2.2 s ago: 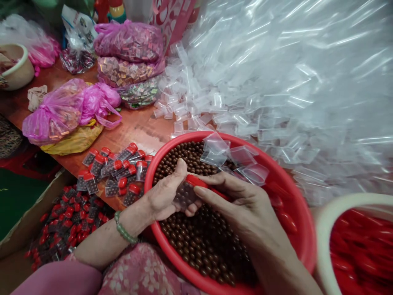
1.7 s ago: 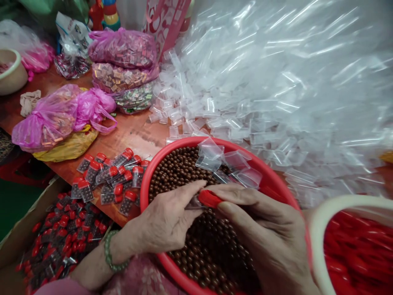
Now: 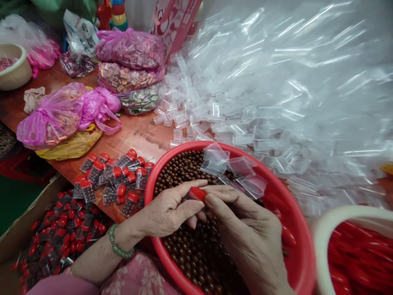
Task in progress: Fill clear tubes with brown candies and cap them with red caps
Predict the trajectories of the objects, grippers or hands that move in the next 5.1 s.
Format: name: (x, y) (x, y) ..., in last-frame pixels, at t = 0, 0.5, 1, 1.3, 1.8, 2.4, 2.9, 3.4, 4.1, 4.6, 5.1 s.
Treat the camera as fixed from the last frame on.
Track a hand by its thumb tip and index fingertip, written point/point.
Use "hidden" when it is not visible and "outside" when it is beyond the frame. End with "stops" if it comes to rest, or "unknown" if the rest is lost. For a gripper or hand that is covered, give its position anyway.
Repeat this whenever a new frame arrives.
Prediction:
clear plastic tube: (188, 203) (185, 202) (186, 204) (183, 199) (188, 206) (191, 207) (187, 206) (173, 209) (122, 182) hidden hidden
red flip cap: (198, 194) (195, 195) (195, 198) (191, 194) (197, 190) (191, 189) (191, 195) (177, 197) (126, 173) hidden hidden
clear plastic tube: (212, 166) (212, 166) (212, 166) (212, 166) (212, 166) (212, 166) (212, 166) (212, 166) (206, 163) (213, 196) (214, 203)
left hand: (208, 201)/(211, 183) (207, 208)/(216, 194) (207, 204)/(214, 192) (201, 193)/(210, 187) (189, 179)/(207, 208) (202, 189)/(210, 202) (210, 221)/(213, 205) (181, 202)/(178, 169) (130, 170)/(129, 169) (156, 182)/(157, 168) (188, 215)/(184, 187)
right hand: (206, 197)/(201, 198) (203, 200)/(198, 203) (204, 211)/(199, 215) (201, 212)/(200, 194) (183, 209)/(189, 179) (179, 203)/(187, 187) (179, 208)/(187, 190) (187, 217)/(192, 183) (207, 168)/(202, 162) (218, 199)/(206, 190) (214, 201)/(214, 204)

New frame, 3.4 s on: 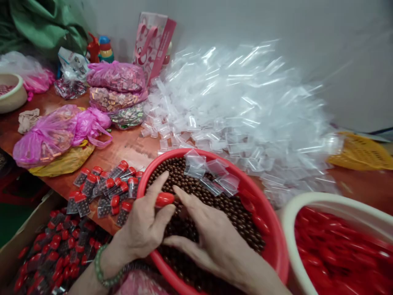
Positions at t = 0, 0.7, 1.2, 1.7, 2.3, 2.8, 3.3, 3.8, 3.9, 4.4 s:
clear plastic tube: (161, 211) (116, 191) hidden hidden hidden hidden hidden hidden hidden hidden
red flip cap: (164, 199) (120, 183) hidden hidden hidden hidden hidden hidden hidden hidden
clear plastic tube: (194, 170) (189, 169) (198, 198) (201, 205) (198, 208) (202, 211) (183, 200) (193, 203) (192, 206) (185, 202)
red flip cap: hidden hidden hidden hidden hidden hidden (290, 216) (257, 199) (253, 199) (233, 204)
left hand: (167, 203)/(164, 175) (123, 180)/(122, 179) (146, 189)/(146, 175) (178, 217)/(172, 191) (184, 211)/(186, 185) (203, 221)/(213, 199) (193, 208)/(192, 203) (203, 210)/(199, 209) (201, 210)/(197, 209) (202, 209)/(192, 205)
right hand: (175, 217)/(175, 186) (191, 173)/(187, 168) (202, 200)/(192, 193) (201, 203)/(201, 206) (195, 215)/(189, 204) (208, 220)/(198, 206) (215, 220)/(210, 215) (248, 202)/(246, 203) (246, 203)/(241, 200) (236, 202)/(231, 192)

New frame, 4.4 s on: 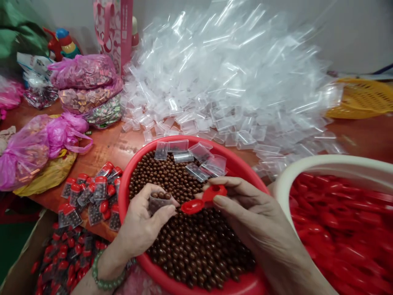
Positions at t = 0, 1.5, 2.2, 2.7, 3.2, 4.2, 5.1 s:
clear plastic tube: (161, 202) (171, 218) (165, 211) (164, 215) (171, 216) (170, 223) (187, 250)
red flip cap: (203, 200) (174, 211) (178, 199) (157, 206) (161, 209) (162, 211) (180, 232)
left hand: (178, 208)/(171, 203) (189, 229)/(190, 226) (187, 224)/(183, 211) (184, 232)/(182, 223) (179, 226)/(186, 220) (189, 238)/(190, 228) (188, 228)/(189, 236)
right hand: (211, 194)/(208, 182) (185, 215)/(181, 211) (183, 199)/(185, 192) (167, 203)/(170, 200) (176, 211)/(169, 209) (169, 229)/(162, 199) (179, 251)/(169, 227)

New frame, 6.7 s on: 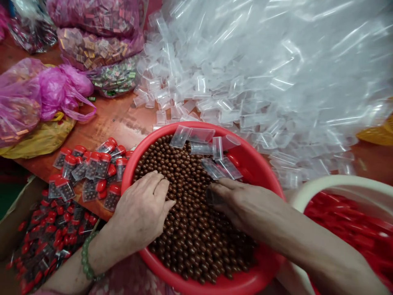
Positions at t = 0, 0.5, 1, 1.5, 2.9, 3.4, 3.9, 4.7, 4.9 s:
clear plastic tube: (214, 196) (187, 198) (189, 202) (188, 204) (167, 192) (172, 193) (249, 190) (204, 171) (200, 175)
bunch of red flip caps: hidden hidden hidden hidden (346, 246) (296, 232) (332, 236) (259, 180) (246, 184)
left hand: (172, 200)/(169, 184) (162, 195)/(172, 179) (192, 210)/(200, 181) (193, 211)/(201, 198) (177, 196)/(180, 193) (187, 198)/(184, 195) (254, 204)/(259, 206) (209, 181)/(217, 177) (207, 182)/(212, 176)
right hand: (218, 199)/(207, 201) (184, 207)/(173, 193) (202, 223)/(180, 198) (201, 218)/(192, 199) (319, 220)/(314, 205) (272, 226)/(265, 208) (310, 226)/(307, 216) (251, 179)/(249, 174) (242, 180)/(237, 164)

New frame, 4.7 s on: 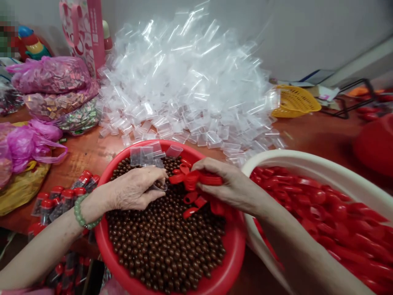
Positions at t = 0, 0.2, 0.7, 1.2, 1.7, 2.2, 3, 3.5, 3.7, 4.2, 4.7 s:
clear plastic tube: (159, 185) (155, 190) (143, 227) (147, 238) (140, 239) (149, 243) (148, 250) (153, 248) (156, 249) (159, 259) (164, 253)
bunch of red flip caps: (196, 182) (193, 187) (184, 189) stops
red flip cap: (194, 209) (194, 209) (178, 217) (166, 226) (157, 280) (167, 275) (151, 292) (139, 263) (137, 268) (146, 273) (148, 255)
left hand: (163, 193)/(169, 188) (159, 195)/(164, 188) (157, 233)/(157, 228) (165, 250)/(161, 234) (164, 246)/(156, 226) (177, 257)/(163, 236) (160, 268)/(171, 238) (164, 274)/(179, 244) (170, 270)/(175, 256) (176, 274)/(174, 267) (173, 269)/(184, 273)
right hand: (190, 182)/(191, 178) (189, 184)/(185, 171) (194, 212)/(176, 209) (180, 212)/(175, 210) (162, 232)/(161, 203) (182, 232)/(181, 212) (180, 249)/(157, 235) (158, 227)/(158, 216) (160, 240)/(158, 235) (166, 263)/(158, 247) (164, 258)/(153, 230)

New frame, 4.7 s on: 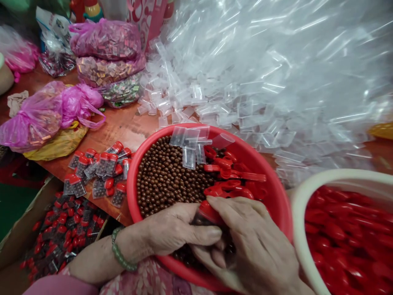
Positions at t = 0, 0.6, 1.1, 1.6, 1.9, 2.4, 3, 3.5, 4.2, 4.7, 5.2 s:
clear plastic tube: (204, 223) (138, 183) (108, 165) hidden hidden hidden hidden hidden hidden hidden hidden
red flip cap: (211, 211) (144, 175) (113, 159) hidden hidden hidden hidden hidden hidden hidden hidden
clear plastic tube: (189, 157) (189, 157) (186, 160) (189, 169) (184, 174) (172, 185) (178, 190) (181, 188) (173, 185) (163, 181) (160, 179)
red flip cap: hidden hidden hidden hidden hidden hidden (213, 193) (215, 197) (202, 199) (191, 200) (195, 190)
left hand: (223, 235)/(221, 248) (174, 243)/(182, 242) (114, 159)/(112, 151) (163, 187)/(161, 168) (158, 192)/(161, 170) (170, 195)/(163, 165) (188, 201)/(189, 186) (191, 197)/(191, 193) (193, 208)/(183, 178) (185, 196)/(175, 180) (186, 189)/(174, 178)
right hand: (196, 229)/(199, 198) (189, 255)/(173, 234) (199, 161)/(179, 155) (194, 172)/(182, 165) (185, 190)/(164, 178) (176, 195)/(170, 167) (206, 196)/(196, 169) (223, 197)/(204, 193) (204, 203)/(191, 197) (194, 208)/(194, 197) (210, 195)/(218, 190)

